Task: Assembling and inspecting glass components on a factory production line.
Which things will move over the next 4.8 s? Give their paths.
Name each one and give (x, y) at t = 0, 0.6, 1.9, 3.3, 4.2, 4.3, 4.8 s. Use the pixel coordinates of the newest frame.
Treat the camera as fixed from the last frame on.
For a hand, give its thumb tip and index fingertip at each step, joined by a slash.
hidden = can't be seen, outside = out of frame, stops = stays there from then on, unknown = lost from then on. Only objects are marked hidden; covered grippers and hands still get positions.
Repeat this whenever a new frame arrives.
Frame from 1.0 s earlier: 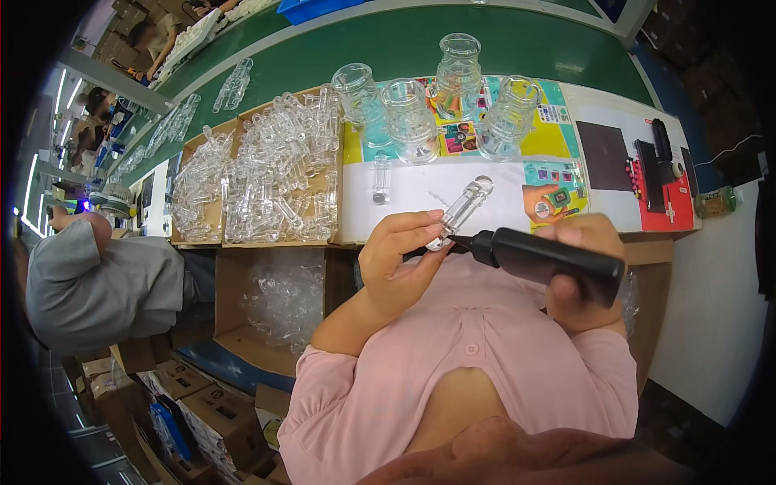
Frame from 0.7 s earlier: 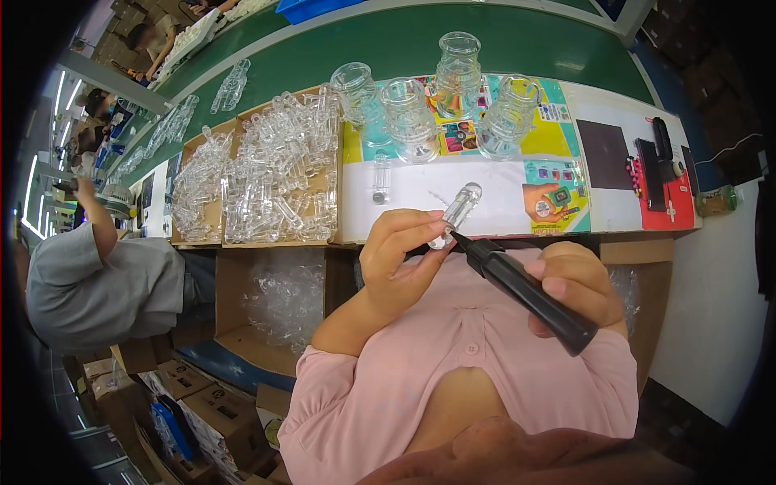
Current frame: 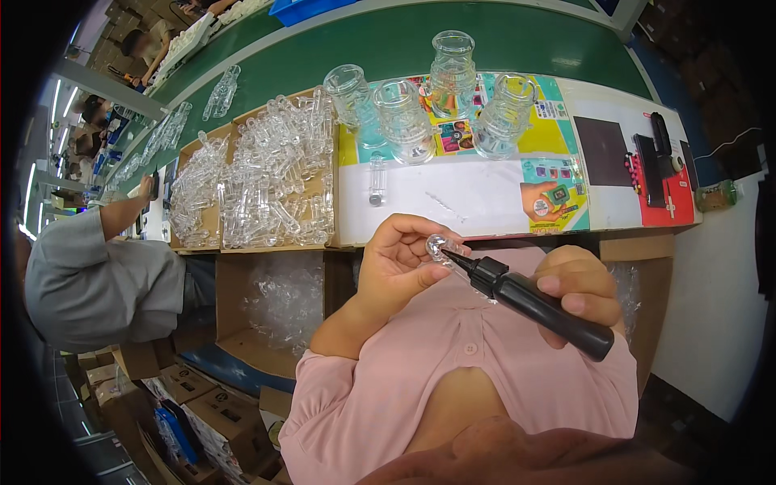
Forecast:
black glue bottle: (533, 308) (513, 318) (606, 142) (594, 146) stops
small clear rod-shaped part: (450, 251) (455, 244) (484, 213) (557, 208) (529, 249) (514, 254) (434, 276)
clear jar-shaped body: (506, 115) (506, 115) (506, 115) (511, 171) (490, 218) (515, 262) (461, 311)
left hand: (445, 276)/(433, 230) (446, 263)/(425, 231) (474, 193)/(478, 178) (513, 228)/(480, 154) (478, 271)/(459, 188) (484, 302)/(496, 227) (453, 328)/(465, 264)
right hand: (536, 342)/(573, 302) (520, 322)/(537, 326) (599, 143)/(612, 133) (574, 202)/(568, 176) (538, 256)/(532, 201) (616, 228)/(557, 165) (497, 272)/(447, 250)

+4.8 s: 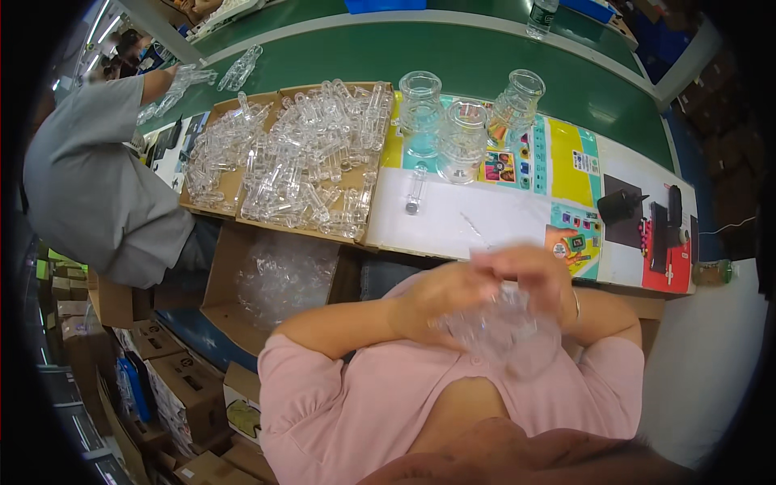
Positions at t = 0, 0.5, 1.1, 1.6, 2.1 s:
small clear rod-shaped part: (468, 293) (390, 294) (347, 274) (403, 274) (430, 277)
clear jar-shaped body: (500, 330) (356, 236) (336, 237) (418, 225) (466, 230)
small clear rod-shaped part: (416, 189) (416, 189) (427, 189) (505, 236) (521, 250)
left hand: (467, 346)/(495, 288) (363, 286)/(347, 213) (360, 278)/(314, 226) (426, 270)/(396, 194) (469, 282)/(430, 197)
right hand: (539, 302)/(497, 273) (412, 277)/(387, 244) (433, 216)/(431, 203) (516, 224)/(496, 204) (540, 240)/(512, 218)

